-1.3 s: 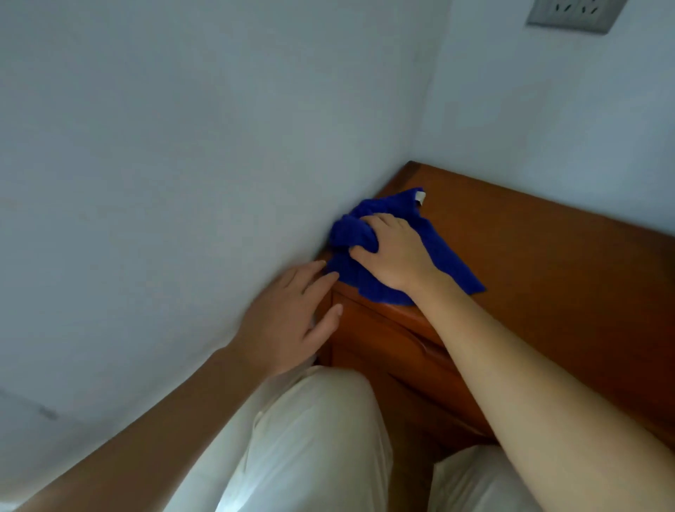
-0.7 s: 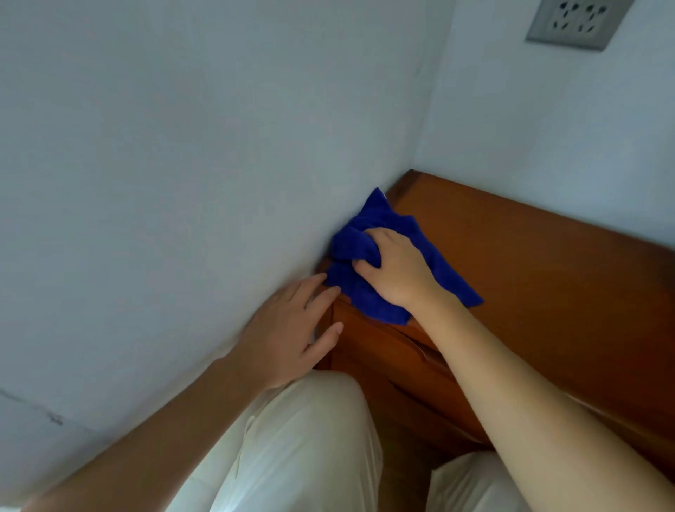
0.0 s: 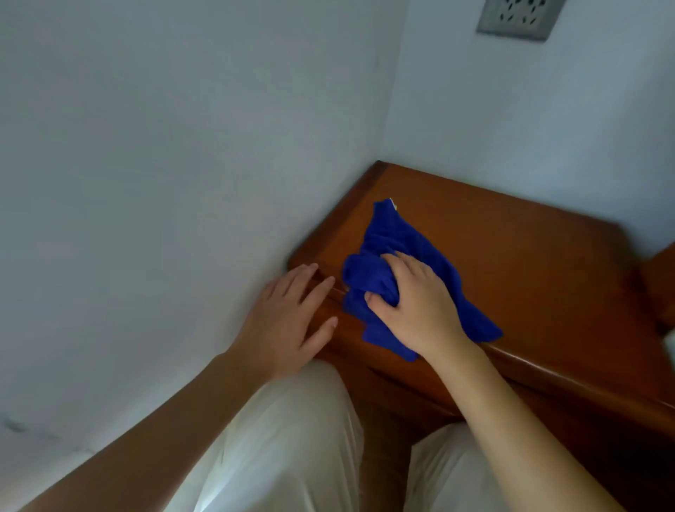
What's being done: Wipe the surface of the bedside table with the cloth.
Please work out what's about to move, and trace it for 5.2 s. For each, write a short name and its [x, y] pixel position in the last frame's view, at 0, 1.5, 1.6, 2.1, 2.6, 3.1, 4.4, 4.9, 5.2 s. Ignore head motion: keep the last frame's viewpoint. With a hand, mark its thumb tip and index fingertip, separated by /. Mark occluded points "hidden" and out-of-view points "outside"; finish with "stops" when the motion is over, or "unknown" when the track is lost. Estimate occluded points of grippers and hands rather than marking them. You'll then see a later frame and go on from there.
blue cleaning cloth: [399, 277] [532, 322] [530, 314] [558, 323] [578, 334] [578, 354] [561, 279] [512, 313] [497, 259]
left hand: [331, 319]/[325, 281] [432, 336]/[428, 306] [429, 336]/[426, 305] [436, 333]/[426, 306] [432, 335]/[425, 306] [434, 336]/[424, 307] [435, 334]/[429, 307] [413, 315]/[406, 295] [401, 284]/[391, 279]
right hand: [369, 290]/[382, 259] [503, 312]/[512, 306] [504, 298]/[510, 295] [534, 307]/[538, 307] [551, 315]/[563, 312] [549, 350]/[573, 325] [531, 270]/[536, 266] [489, 314]/[498, 282] [471, 251]/[490, 235]

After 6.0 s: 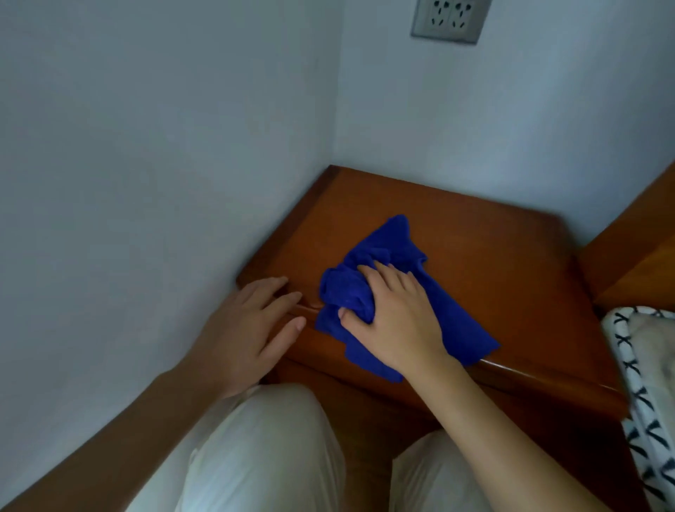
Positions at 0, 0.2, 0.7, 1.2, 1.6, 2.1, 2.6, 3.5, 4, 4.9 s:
blue cleaning cloth: [385, 296] [340, 280] [313, 264] [337, 225] [343, 253] [481, 233] [383, 200] [497, 228] [525, 273] [322, 214]
left hand: [298, 317]/[296, 299] [280, 313]/[274, 281] [260, 319]/[255, 286] [271, 313]/[268, 288] [297, 291]/[290, 274] [352, 270]/[345, 258] [352, 267]/[348, 255] [348, 266]/[344, 257] [350, 268]/[344, 258] [275, 291]/[276, 278]
right hand: [341, 307]/[361, 268] [294, 283]/[319, 244] [272, 268]/[294, 230] [307, 225]/[332, 205] [322, 260]/[329, 234] [459, 226]/[470, 226] [357, 194]/[375, 181] [476, 217]/[489, 211] [503, 267]/[513, 257] [294, 219]/[307, 199]

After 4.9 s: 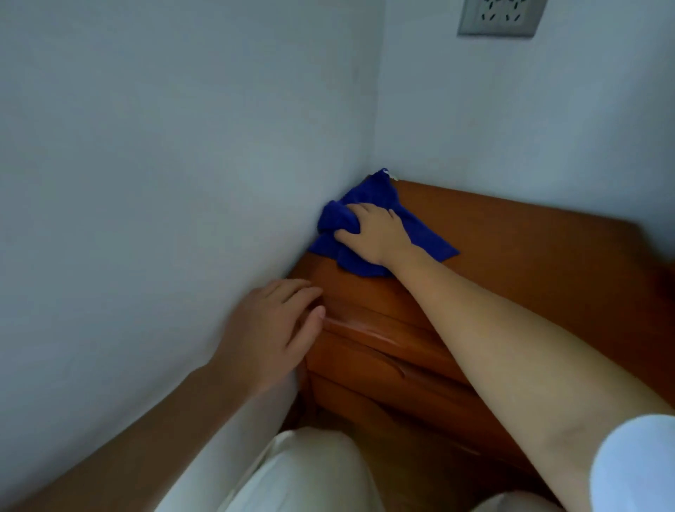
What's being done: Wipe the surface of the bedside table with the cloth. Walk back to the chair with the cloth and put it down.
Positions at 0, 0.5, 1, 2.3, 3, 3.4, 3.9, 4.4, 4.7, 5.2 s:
blue cleaning cloth: [364, 225] [380, 286] [566, 326] outside hidden hidden hidden hidden hidden hidden
left hand: [318, 308]/[318, 293] [323, 285]/[318, 264] [436, 302]/[425, 289] outside unknown
right hand: [336, 231]/[348, 210] [340, 288]/[367, 251] [532, 314]/[558, 285] outside unknown

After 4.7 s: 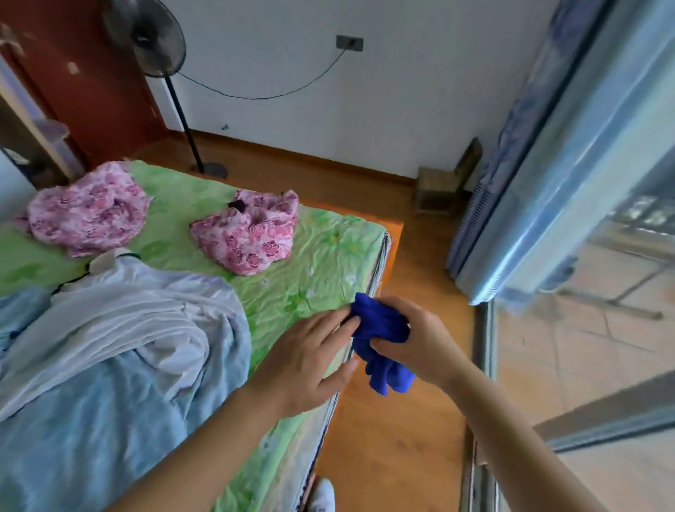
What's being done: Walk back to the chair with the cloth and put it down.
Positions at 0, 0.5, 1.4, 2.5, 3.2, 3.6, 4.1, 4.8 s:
blue cleaning cloth: [380, 340] [436, 288] [483, 175] [470, 112] [453, 109] [446, 123] [441, 154] [448, 183]
left hand: [354, 354]/[354, 316] [413, 289]/[422, 263] [474, 166]/[473, 160] [465, 108]/[462, 108] [451, 95]/[451, 102] [444, 109]/[447, 117] [440, 142]/[440, 150] [442, 177]/[442, 182]
right hand: [374, 345]/[371, 304] [429, 285]/[435, 263] [478, 173]/[480, 162] [465, 110]/[467, 103] [451, 107]/[454, 105] [445, 121]/[449, 123] [440, 153]/[445, 153] [446, 184]/[451, 183]

